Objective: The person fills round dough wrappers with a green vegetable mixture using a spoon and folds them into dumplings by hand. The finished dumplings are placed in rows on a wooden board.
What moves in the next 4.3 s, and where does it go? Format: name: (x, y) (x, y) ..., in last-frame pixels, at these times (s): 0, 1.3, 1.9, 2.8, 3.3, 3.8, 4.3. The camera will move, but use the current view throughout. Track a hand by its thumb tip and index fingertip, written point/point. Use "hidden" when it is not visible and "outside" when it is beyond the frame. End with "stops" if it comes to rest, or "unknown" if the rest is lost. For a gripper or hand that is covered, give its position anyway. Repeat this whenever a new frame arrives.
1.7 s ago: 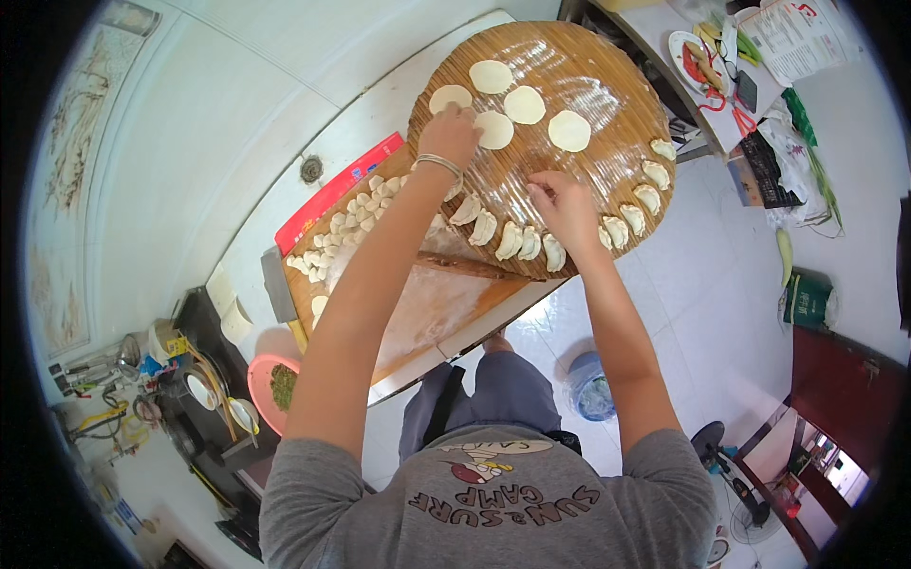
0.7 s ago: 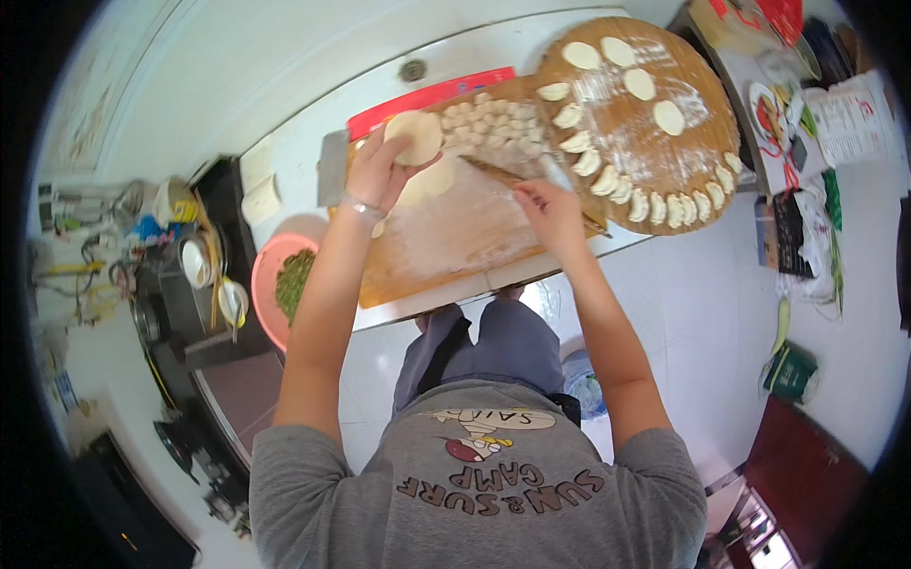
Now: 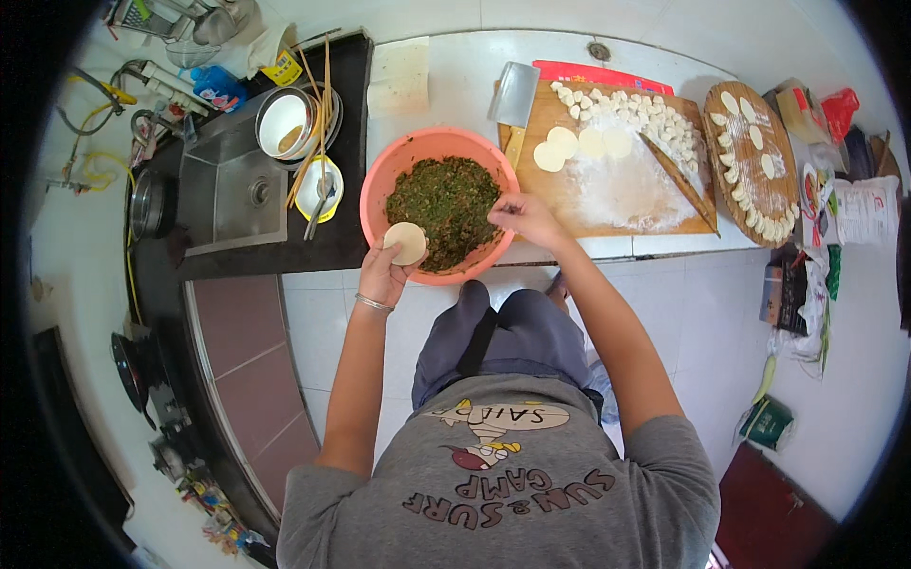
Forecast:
round dough wrapper: (404, 243) (413, 238) (459, 224) (439, 234) (438, 230) (439, 229) (445, 236)
metal spoon: hidden (511, 233) (511, 231) (521, 228) (520, 220) (527, 219) (523, 227)
left hand: (398, 244)/(406, 229) (396, 229)/(414, 223) (420, 199)/(470, 203) (413, 212)/(441, 212) (411, 207)/(443, 211) (412, 208)/(445, 209) (418, 212)/(452, 216)
right hand: (492, 218)/(491, 217) (532, 227)/(525, 233) (549, 244)/(537, 238) (553, 232)/(544, 230) (557, 231)/(548, 224) (548, 221)/(541, 220) (558, 222)/(542, 227)

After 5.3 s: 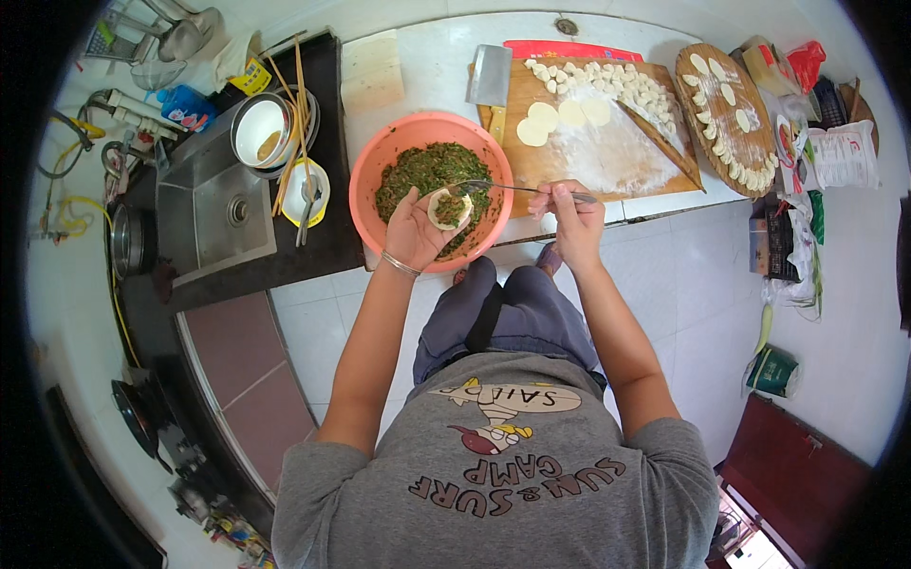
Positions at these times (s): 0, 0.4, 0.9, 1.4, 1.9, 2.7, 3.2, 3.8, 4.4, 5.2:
round dough wrapper: (450, 209) (450, 206) (450, 206) (448, 208) (451, 210) (437, 213) (466, 203) (561, 204) (587, 205) (573, 203)
metal spoon: (517, 188) (511, 190) (507, 204) (507, 195) (502, 203) (510, 188) (502, 205) hidden hidden hidden
left hand: (414, 188)/(452, 183) (414, 185)/(451, 180) (413, 185)/(454, 180) (412, 188)/(452, 182) (412, 188)/(455, 185) (405, 198)/(438, 191) (427, 183)/(469, 175) (517, 172)/(567, 175) (564, 178)/(598, 180) (545, 172)/(582, 177)
right hand: (558, 187)/(540, 190) (546, 185)/(530, 190) (538, 191)/(526, 200) (543, 182)/(528, 190) (530, 189)/(519, 198) (540, 177)/(527, 186) (519, 220)/(519, 206) (579, 245)/(583, 233) (615, 206)/(613, 187) (617, 164)/(608, 169)

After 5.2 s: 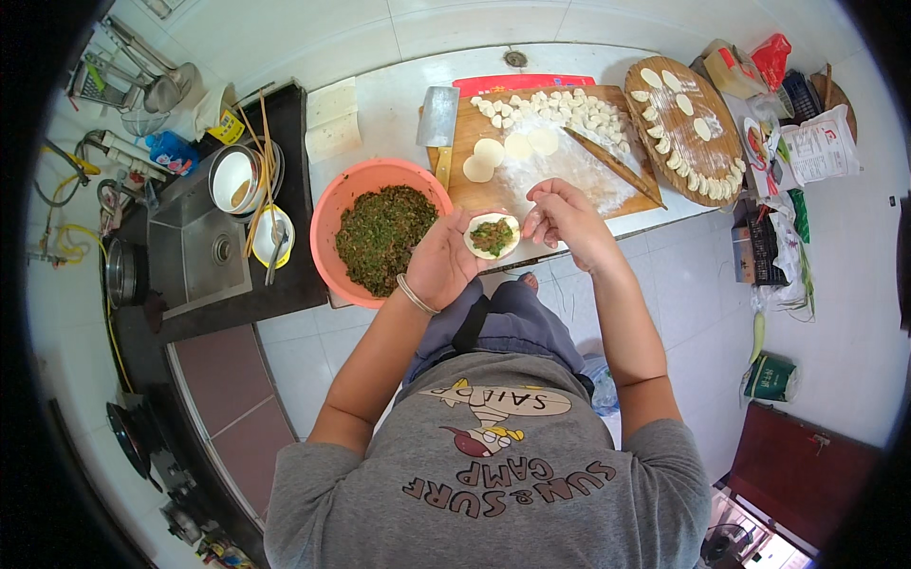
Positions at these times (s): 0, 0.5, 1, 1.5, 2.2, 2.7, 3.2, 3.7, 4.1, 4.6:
round dough wrapper: (491, 236) (483, 236) (476, 223) (485, 233) (483, 243) (479, 245) (476, 228) (477, 232) stops
left hand: (460, 209)/(500, 210) (456, 211)/(493, 213) (443, 200)/(487, 200) (479, 218)/(491, 211) (478, 215)/(497, 224) (473, 216)/(496, 221) (439, 205)/(476, 209) (449, 210)/(481, 213) (454, 213)/(484, 215) (456, 215)/(488, 220)
right hand: (536, 194)/(529, 199) (534, 186)/(529, 194) (505, 250)/(506, 239) (504, 256)/(505, 248) (503, 248)/(508, 241) (498, 243)/(506, 228) (517, 225)/(528, 204) (503, 233)/(515, 219) (502, 234)/(509, 218) (508, 235)/(513, 227)

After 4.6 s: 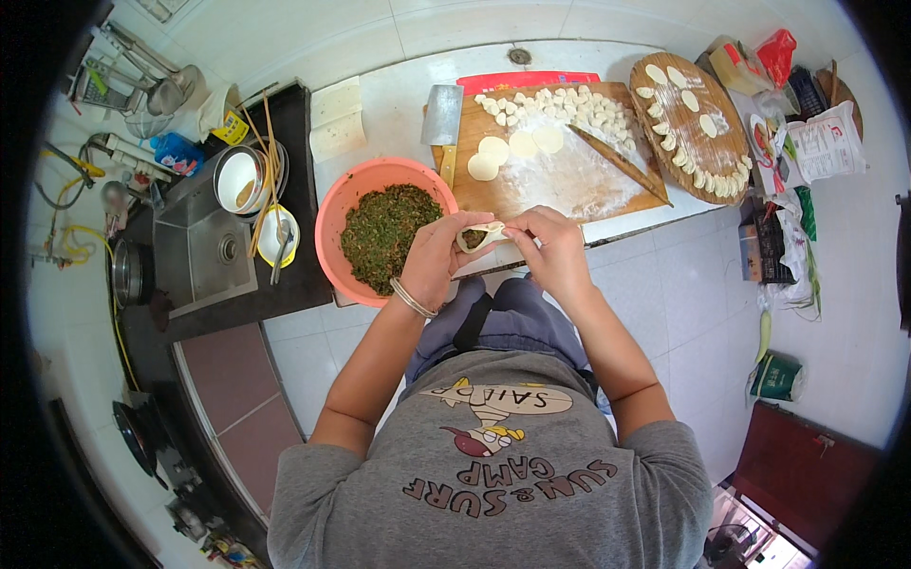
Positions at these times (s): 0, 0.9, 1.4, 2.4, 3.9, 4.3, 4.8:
round dough wrapper: (483, 236) (529, 232) (573, 215) (571, 233) (569, 245) stops
left hand: (458, 215)/(491, 219) (521, 214)/(541, 218) (550, 189)/(590, 198) (561, 209)/(584, 218) (557, 213)/(582, 231) (559, 211)/(592, 232) (561, 212)/(593, 235)
right hand: (511, 235)/(516, 227) (557, 232)/(560, 222) (595, 227)/(596, 209) (585, 238)/(586, 221) (586, 241)/(593, 238) (585, 243)/(590, 235) (588, 234)/(590, 224)

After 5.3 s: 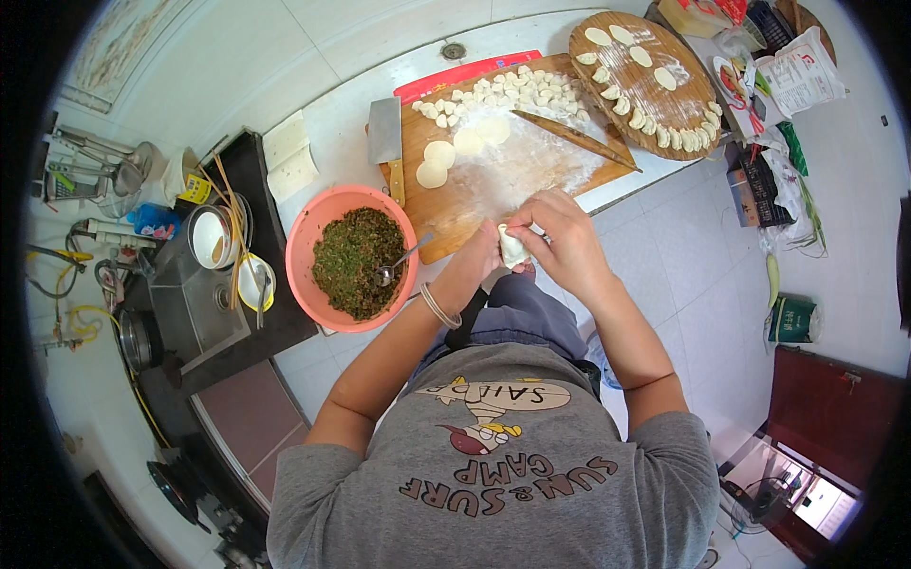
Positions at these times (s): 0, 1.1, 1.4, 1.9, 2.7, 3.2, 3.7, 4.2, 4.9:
round dough wrapper: (512, 246) (508, 225) (510, 227) (482, 204) (481, 211) (494, 223) (498, 219) (504, 221) (510, 230)
left hand: (485, 214)/(533, 229) (462, 187)/(522, 197) (465, 189)/(524, 196) (428, 180)/(494, 178) (427, 187)/(493, 188) (442, 191)/(508, 197) (448, 186)/(510, 196) (461, 188)/(519, 195) (475, 192)/(533, 202)
right hand: (519, 230)/(522, 223) (515, 213)/(508, 190) (511, 212)/(508, 196) (531, 219)/(529, 212) (529, 223)/(528, 212) (533, 237)/(529, 228) (546, 221)/(536, 216) (538, 231)/(536, 212) (534, 235)/(534, 225)

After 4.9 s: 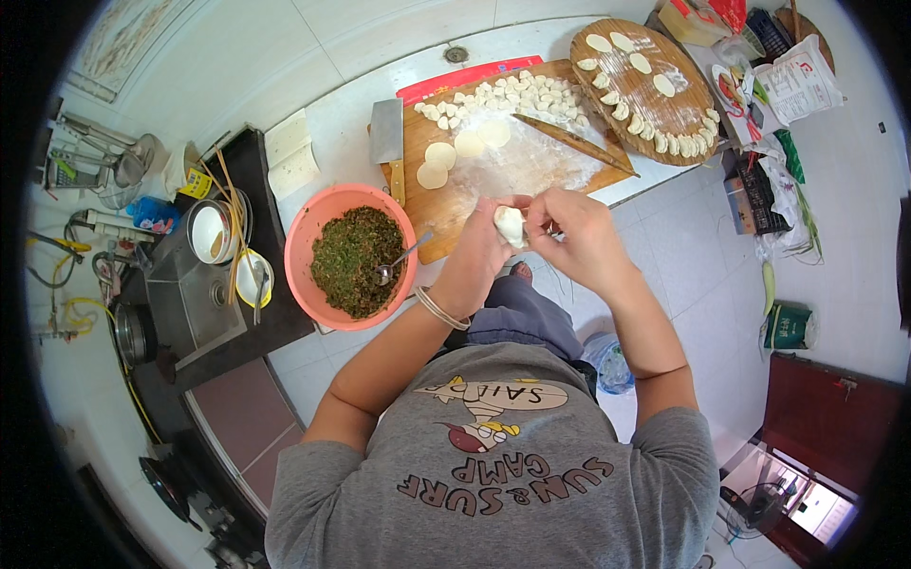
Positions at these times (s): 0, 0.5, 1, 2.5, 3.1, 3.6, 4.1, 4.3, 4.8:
round dough wrapper: (511, 228) (513, 233) (517, 234) (526, 253) (518, 217) (524, 217) (515, 221) (510, 224) (498, 230)
left hand: (477, 189)/(533, 201) (471, 191)/(535, 209) (491, 198)/(539, 206) (488, 195)/(553, 236) (459, 176)/(545, 186) (473, 185)/(553, 192) (467, 196)/(543, 194) (462, 199)/(539, 196) (441, 199)/(523, 196)
right hand: (534, 232)/(534, 222) (538, 230)/(532, 224) (532, 227)/(544, 225) (543, 234)/(532, 229) (573, 215)/(575, 197) (551, 231)/(560, 223) (539, 234)/(551, 230) (533, 238)/(544, 237) (534, 236)/(542, 236)

